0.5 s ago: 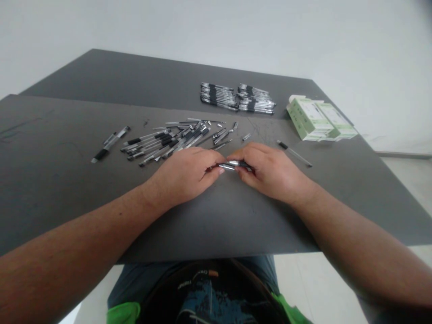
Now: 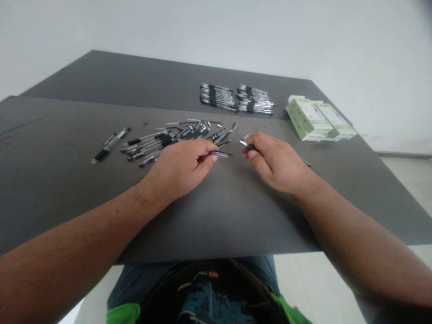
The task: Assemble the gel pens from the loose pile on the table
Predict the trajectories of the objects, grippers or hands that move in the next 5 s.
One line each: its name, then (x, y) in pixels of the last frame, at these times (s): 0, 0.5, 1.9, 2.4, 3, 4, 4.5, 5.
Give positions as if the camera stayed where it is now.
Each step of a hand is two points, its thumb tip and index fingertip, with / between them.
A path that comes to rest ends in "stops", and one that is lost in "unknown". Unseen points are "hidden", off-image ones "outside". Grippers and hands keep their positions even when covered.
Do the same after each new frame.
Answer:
clear gel pen with black grip: (257, 150) (251, 159) (243, 164) (242, 164) (239, 166) (233, 138) (228, 152) (233, 143)
clear pen cap with black clip: (220, 154) (221, 152) (224, 161) (224, 161) (221, 164) (210, 140) (206, 157) (213, 147)
left hand: (213, 157)/(217, 152) (212, 155)/(216, 148) (217, 163)/(221, 158) (217, 164)/(222, 160) (218, 166)/(225, 162) (209, 148)/(213, 139) (213, 154)/(211, 158) (212, 141)/(218, 144)
right hand: (249, 154)/(242, 153) (244, 161)/(238, 159) (239, 165)/(227, 150) (238, 166)/(225, 151) (237, 169)/(224, 152) (260, 131)/(251, 131) (251, 140)/(241, 139) (259, 131)/(249, 131)

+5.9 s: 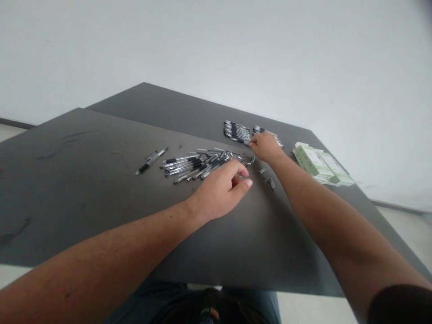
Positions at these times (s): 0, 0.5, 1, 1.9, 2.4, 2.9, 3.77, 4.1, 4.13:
clear gel pen with black grip: (247, 142) (239, 139) (239, 137) (242, 140) stops
clear pen barrel with black grip: hidden hidden hidden hidden hidden hidden (218, 165) (248, 168) (252, 173)
left hand: (249, 182)/(246, 179) (250, 186)/(248, 181) (250, 188)/(249, 184) (225, 174)/(228, 176) (200, 165)/(203, 165) (212, 170)/(211, 172) (205, 171)/(202, 171) (226, 176)/(225, 175) (229, 180)/(228, 179)
right hand: (251, 144)/(251, 145) (241, 141)/(244, 138) (245, 137)/(245, 137) (282, 174)/(278, 172) (279, 178)/(275, 176) (277, 179)/(273, 178) (275, 181)/(270, 180) (268, 183)/(262, 178) (266, 183)/(260, 178)

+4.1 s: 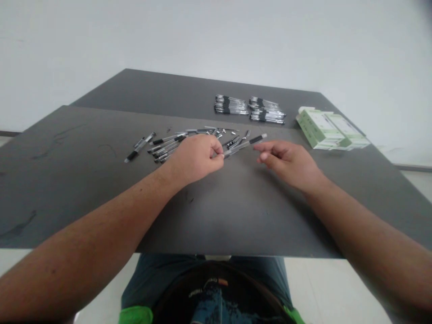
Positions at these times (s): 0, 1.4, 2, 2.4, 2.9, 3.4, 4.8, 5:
clear pen barrel with black grip: (243, 146) (273, 154) (262, 158) (258, 156) (256, 169) (248, 171) (263, 162) (264, 162)
thin black ink refill: hidden (230, 152) (239, 159) (239, 160) (224, 185) (215, 184) (226, 136) (226, 137)
thin black ink refill: hidden (230, 165) (245, 182) stops
left hand: (218, 157)/(218, 157) (221, 166)/(226, 162) (222, 171)/(228, 167) (224, 168)/(231, 164) (229, 165)/(228, 170) (233, 177)/(227, 181) (224, 123)/(213, 128) (224, 124)/(214, 128)
right hand: (259, 155)/(253, 151) (268, 150)/(270, 158) (257, 160)/(254, 158) (255, 158)/(254, 157) (255, 166)/(248, 168) (249, 167)/(242, 170) (259, 164)/(256, 163) (259, 164)/(255, 163)

